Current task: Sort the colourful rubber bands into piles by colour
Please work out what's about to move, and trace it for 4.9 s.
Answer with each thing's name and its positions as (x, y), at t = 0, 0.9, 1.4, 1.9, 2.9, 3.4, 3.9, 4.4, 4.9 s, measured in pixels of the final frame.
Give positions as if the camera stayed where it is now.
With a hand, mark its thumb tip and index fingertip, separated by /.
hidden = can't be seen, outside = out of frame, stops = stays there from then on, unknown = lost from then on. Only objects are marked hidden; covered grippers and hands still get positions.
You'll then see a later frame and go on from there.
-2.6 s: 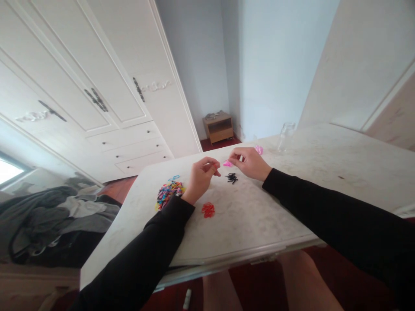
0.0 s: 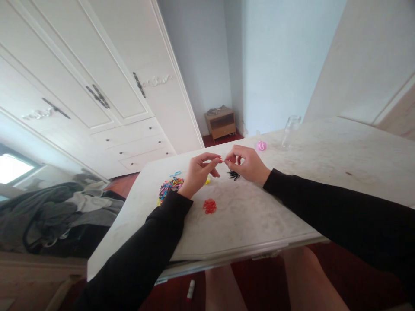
red rubber band: (222, 161) (218, 150) (218, 170) (211, 203) hidden hidden hidden hidden hidden
left hand: (223, 159)/(220, 159) (203, 152)/(199, 155) (207, 151)/(202, 156) (209, 153)/(206, 156) (209, 154)/(208, 158) (209, 154)/(206, 159) (208, 156)/(209, 161) (171, 173)/(171, 172) (173, 178)/(176, 176)
right hand: (227, 162)/(228, 165) (234, 150)/(236, 154) (224, 171)/(225, 175) (215, 204)/(214, 207) (213, 194)/(220, 199) (213, 191)/(217, 192) (214, 181)/(210, 181) (212, 182)/(207, 166) (212, 182)/(206, 168)

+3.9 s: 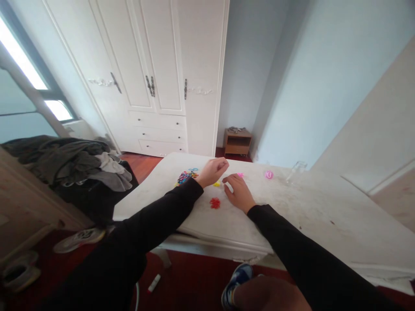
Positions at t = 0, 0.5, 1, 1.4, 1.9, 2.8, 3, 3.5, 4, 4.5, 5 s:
blue rubber band: hidden hidden hidden hidden (194, 171) (195, 169) (200, 168) (210, 173) stops
left hand: (228, 166)/(227, 169) (192, 168)/(191, 167) (191, 172)/(193, 171) (192, 172)/(192, 172) (195, 173)/(195, 173) (194, 168)/(193, 168) (201, 168)/(199, 168) (211, 172)/(209, 172) (212, 174)/(209, 173) (211, 175)/(211, 171) (212, 174)/(208, 174)
right hand: (226, 186)/(222, 185) (223, 186)/(223, 173) (223, 186)/(222, 174) (221, 182)/(218, 174) (215, 176)/(210, 171) (212, 181)/(208, 178) (213, 178)/(211, 177) (213, 174)/(213, 175) (214, 173)/(214, 176) stops

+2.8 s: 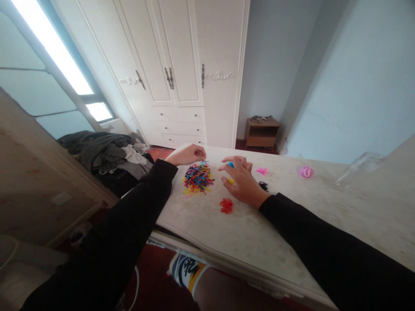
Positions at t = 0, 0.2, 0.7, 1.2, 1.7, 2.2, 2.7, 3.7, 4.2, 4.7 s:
blue rubber band: (206, 162) (211, 161) (222, 167) (224, 168) (225, 166) (224, 166) (234, 164) hidden hidden hidden
pink rubber band: hidden hidden hidden hidden hidden hidden hidden (222, 165) (238, 176) (243, 182)
left hand: (204, 160)/(204, 161) (211, 160)/(210, 160) (223, 166)/(220, 166) (224, 168)/(221, 167) (223, 170)/(224, 164) (224, 168)/(219, 167) (222, 163)/(217, 163) (224, 164)/(220, 161) (241, 177)/(238, 169) (246, 183)/(244, 174)
right hand: (224, 177)/(218, 173) (225, 173)/(223, 172) (225, 168)/(225, 169) (227, 167)/(227, 171) (230, 165)/(229, 169) (229, 166)/(228, 170) (238, 164)/(237, 168) (268, 172)/(270, 177) (249, 181)/(250, 179) (247, 182)/(247, 187)

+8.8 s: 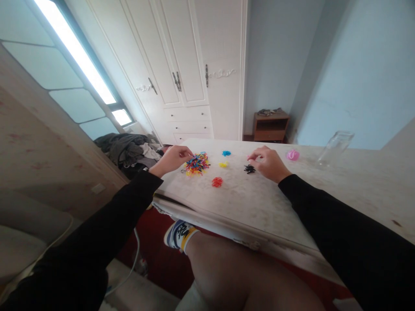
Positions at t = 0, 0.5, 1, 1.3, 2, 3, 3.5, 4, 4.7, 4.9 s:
red rubber band: hidden hidden hidden hidden hidden (213, 156) (249, 153) (241, 150) stops
pink rubber band: hidden hidden hidden hidden hidden (214, 157) (225, 152) (235, 147) hidden hidden
left hand: (194, 157)/(192, 159) (198, 160)/(198, 161) (202, 160)/(202, 162) (199, 157)/(198, 158) (196, 156)/(196, 156) (214, 157)/(213, 157) (252, 155)/(248, 155) (239, 147)/(235, 147) (242, 150)/(241, 151) (242, 150)/(242, 150)
right hand: (251, 160)/(249, 163) (250, 161)/(249, 163) (250, 162)/(248, 164) (250, 162)/(248, 165) (251, 162)/(248, 165) (250, 162)/(248, 164) (248, 154)/(250, 160) (246, 153)/(249, 158) (243, 151)/(244, 155) (245, 151)/(245, 155)

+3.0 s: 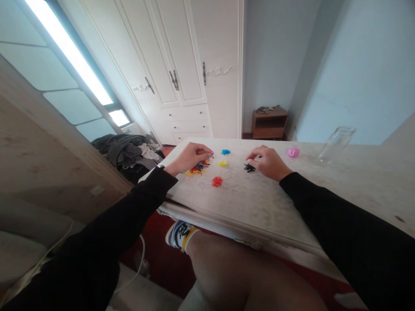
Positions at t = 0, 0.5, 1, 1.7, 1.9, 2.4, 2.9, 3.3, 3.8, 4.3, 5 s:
red rubber band: (212, 155) (249, 151) (240, 148) (242, 148) (243, 148) (243, 148) (237, 143) (245, 147) (218, 173) hidden hidden
pink rubber band: (213, 156) (224, 151) (235, 145) hidden hidden hidden (226, 136) (232, 141) (235, 140) (239, 146) (243, 149)
blue rubber band: hidden hidden (234, 147) (237, 147) (238, 147) (240, 148) (227, 137) (232, 143) (236, 142) (239, 147) (240, 150)
left hand: (213, 157)/(212, 156) (251, 154)/(248, 154) (238, 145)/(234, 145) (241, 149)/(241, 149) (242, 148)/(242, 148) (241, 148)/(239, 149) (228, 136)/(224, 138) (234, 142)/(231, 143) (235, 142)/(235, 143) (240, 147)/(238, 148) (242, 155)/(242, 152)
right hand: (249, 160)/(247, 163) (247, 152)/(250, 158) (246, 151)/(248, 156) (243, 149)/(243, 153) (244, 149)/(245, 153) (244, 149)/(245, 153) (247, 148)/(247, 153) (249, 148)/(250, 154) (222, 175)/(221, 177) (241, 154)/(239, 151) (245, 148)/(246, 150)

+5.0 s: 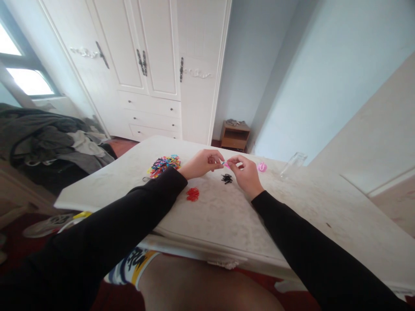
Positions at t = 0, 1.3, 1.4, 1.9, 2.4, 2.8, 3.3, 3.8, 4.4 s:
pink rubber band: (225, 162) (226, 162) (227, 162) (234, 161) (232, 164) hidden hidden hidden hidden
blue rubber band: (222, 162) hidden hidden hidden hidden (223, 163) (224, 162) (225, 162) (230, 157)
left hand: (224, 167)/(223, 164) (223, 164)/(221, 166) (222, 163)/(220, 165) (222, 163)/(221, 165) (223, 162)/(221, 160) (228, 162)/(221, 161) (229, 164)/(224, 160) (223, 161)/(221, 164) (220, 159)/(218, 161)

